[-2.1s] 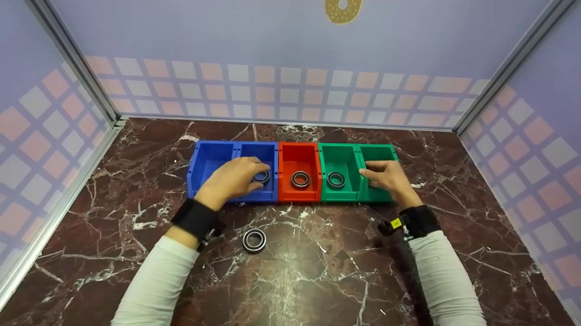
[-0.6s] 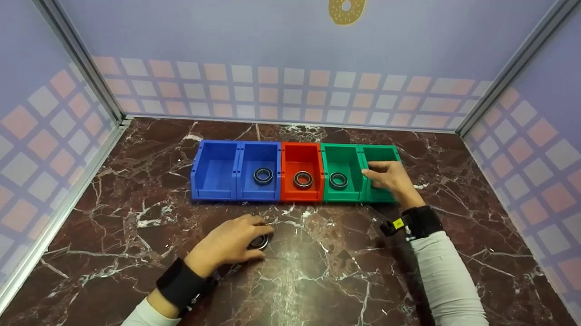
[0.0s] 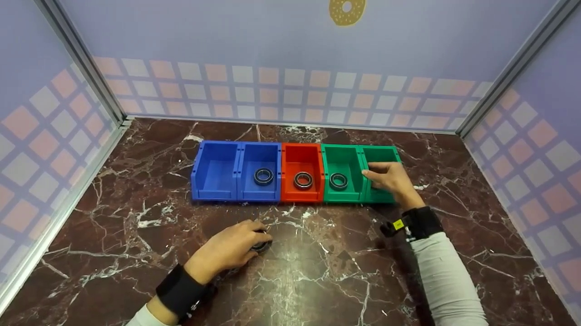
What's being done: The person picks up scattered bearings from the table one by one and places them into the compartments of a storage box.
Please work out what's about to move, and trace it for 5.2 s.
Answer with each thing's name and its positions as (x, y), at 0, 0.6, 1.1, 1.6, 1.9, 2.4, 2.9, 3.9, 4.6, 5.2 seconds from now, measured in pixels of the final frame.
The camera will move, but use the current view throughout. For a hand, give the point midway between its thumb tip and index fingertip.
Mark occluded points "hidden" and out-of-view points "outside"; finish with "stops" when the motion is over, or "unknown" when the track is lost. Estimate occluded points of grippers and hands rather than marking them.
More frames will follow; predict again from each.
black and silver ring bearing: (260, 243) (260, 242) (260, 242) (258, 239) (257, 236) (255, 230) (252, 223) (245, 207) (236, 192) (229, 182)
left hand: (261, 244) (260, 244) (259, 243) (258, 239) (258, 236) (256, 232) (255, 224) (250, 208) (240, 191) (234, 181)

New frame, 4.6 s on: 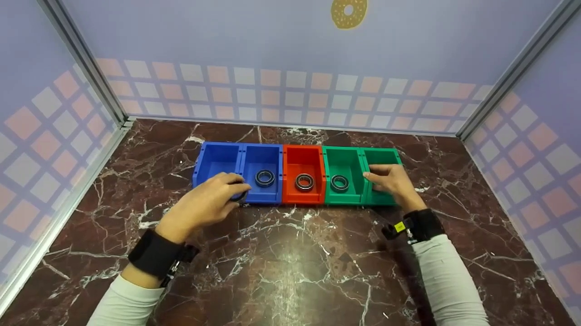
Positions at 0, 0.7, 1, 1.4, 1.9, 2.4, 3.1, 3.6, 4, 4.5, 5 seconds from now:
black and silver ring bearing: (238, 194) (230, 184) (227, 177) (222, 170) (218, 166) (218, 166) (216, 168) (218, 169) (220, 169) stops
left hand: (241, 193) (236, 182) (232, 174) (229, 168) (225, 163) (224, 163) (221, 164) (223, 164) (225, 165) stops

